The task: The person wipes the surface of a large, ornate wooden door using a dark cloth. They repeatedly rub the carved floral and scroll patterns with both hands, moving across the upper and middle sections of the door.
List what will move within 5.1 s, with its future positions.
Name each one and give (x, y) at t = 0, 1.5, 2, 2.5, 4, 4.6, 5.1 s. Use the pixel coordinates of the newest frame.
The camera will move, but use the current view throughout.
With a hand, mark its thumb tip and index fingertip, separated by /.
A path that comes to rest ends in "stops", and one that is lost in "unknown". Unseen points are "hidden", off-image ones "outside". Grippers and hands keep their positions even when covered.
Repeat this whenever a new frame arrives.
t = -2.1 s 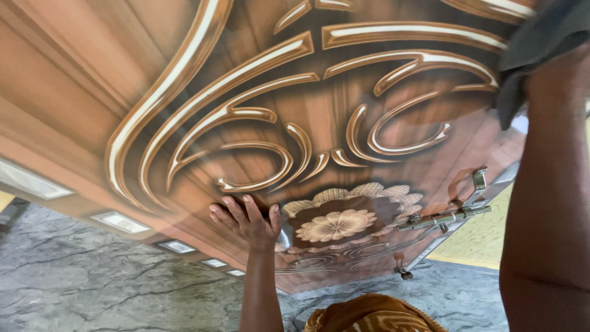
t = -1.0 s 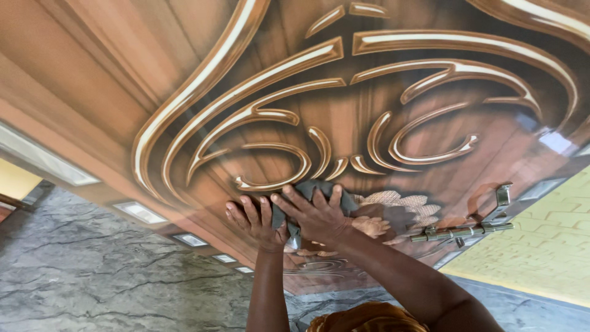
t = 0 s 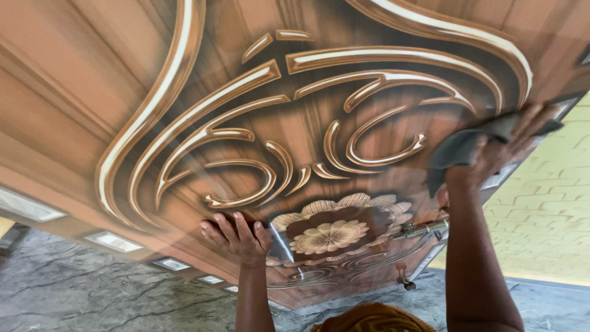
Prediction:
dark grey cloth: (479, 146) (292, 179) (260, 212) (278, 210) (221, 253) (84, 200) (142, 151)
left hand: (257, 224)/(237, 212) (260, 243)/(233, 228) (274, 247)/(246, 223) (305, 212)/(273, 192) (237, 243)/(207, 261) (125, 183)/(42, 218) (219, 159)/(109, 148)
right hand: (495, 138)/(542, 105) (267, 195)/(275, 163) (258, 228)/(250, 214) (344, 180)/(368, 149) (353, 171)/(380, 140) (346, 179)/(370, 148) (345, 181)/(370, 148)

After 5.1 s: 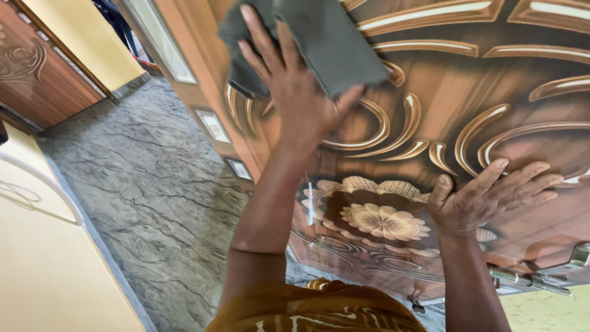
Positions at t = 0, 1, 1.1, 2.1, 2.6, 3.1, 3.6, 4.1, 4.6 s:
dark grey cloth: (302, 44) (380, 173) (379, 178) (513, 26) outside outside outside outside hidden
left hand: (360, 90)/(280, 25) (413, 202)/(407, 167) (414, 206)/(404, 172) (350, 162)/(325, 134) (346, 164)/(319, 136) (346, 163)/(320, 136) (344, 163)/(318, 136) stops
right hand: (446, 180)/(503, 161) (458, 184)/(499, 164) (401, 224)/(425, 198) (431, 33)/outside unknown

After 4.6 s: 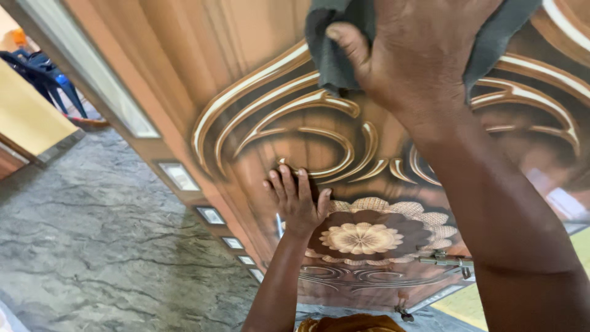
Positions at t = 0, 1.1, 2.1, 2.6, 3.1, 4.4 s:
dark grey cloth: hidden (293, 168) (280, 175) (203, 108) (398, 70) (286, 198)
left hand: (327, 190)/(302, 169) (299, 207)/(273, 188) (310, 180)/(281, 161) (250, 108)/(203, 93) (451, 115)/(408, 82) (317, 207)/(283, 183)

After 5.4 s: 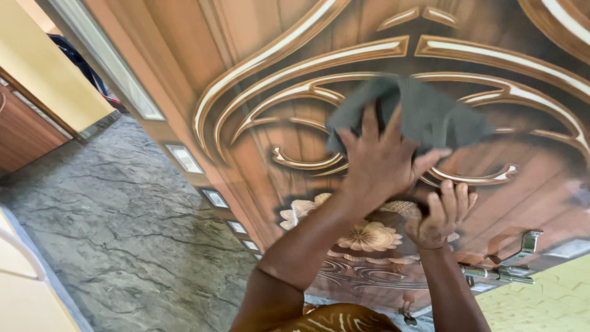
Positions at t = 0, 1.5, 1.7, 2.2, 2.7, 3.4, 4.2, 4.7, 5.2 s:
dark grey cloth: (406, 115) (490, 21) (570, 27) (588, 179) (417, 227) (487, 151) outside (506, 2) (303, 83)
left hand: (443, 159)/(408, 141) (333, 208)/(321, 189) (333, 208)/(321, 189) (333, 206)/(320, 187) (333, 207)/(321, 188) (332, 208)/(319, 190) (332, 206)/(319, 189) (337, 208)/(324, 188) (337, 205)/(325, 186)
right hand: (413, 206)/(431, 191) (374, 38)/outside (487, 19)/outside (542, 165)/outside (380, 228)/(398, 211) (416, 159)/(434, 126) outside outside unknown

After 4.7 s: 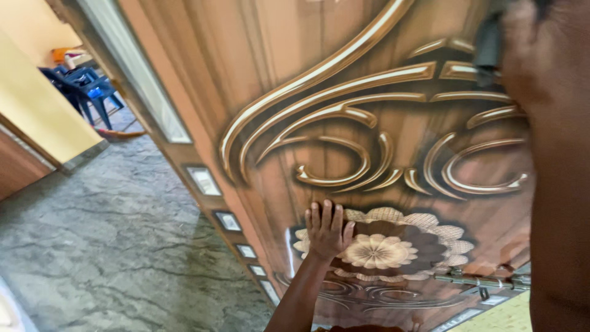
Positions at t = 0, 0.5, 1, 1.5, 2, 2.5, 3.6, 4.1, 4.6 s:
dark grey cloth: (502, 39) (323, 105) (211, 146) (279, 226) (377, 216) (499, 239) (492, 203) (578, 240) (548, 261)
left hand: (351, 224)/(339, 205) (352, 221)/(340, 202) (324, 231)/(319, 217) (294, 252)/(289, 243) (326, 236)/(317, 219) (347, 218)/(334, 201) (349, 216)/(336, 197) unknown

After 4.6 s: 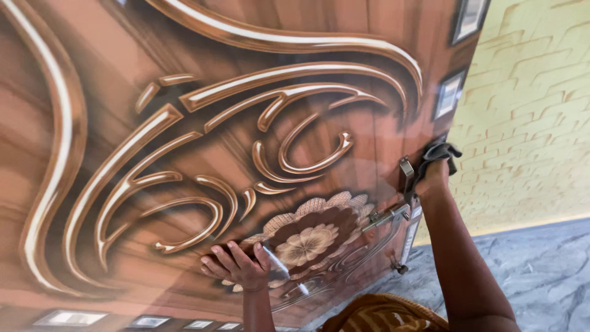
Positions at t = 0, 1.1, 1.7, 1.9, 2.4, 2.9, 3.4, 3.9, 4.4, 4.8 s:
dark grey cloth: (437, 159) (312, 153) (263, 216) (254, 233) (204, 188) (68, 258) (80, 315) (84, 236) (266, 149) (337, 165)
left hand: (257, 245)/(230, 242) (256, 251)/(231, 247) (286, 250)/(262, 235) (281, 253)/(255, 232) (262, 189)/(217, 182) (105, 224)/(43, 237) (86, 296)/(49, 321) (125, 208)/(65, 219) (307, 154)/(279, 130) (356, 184)/(348, 163)
right hand: (440, 142)/(427, 148) (282, 196)/(274, 158) (265, 250)/(243, 236) (281, 244)/(268, 233) (323, 190)/(331, 159) (329, 185)/(342, 155) (332, 182)/(346, 153) (322, 190)/(334, 159) (336, 196)/(348, 164) (349, 229)/(344, 183)

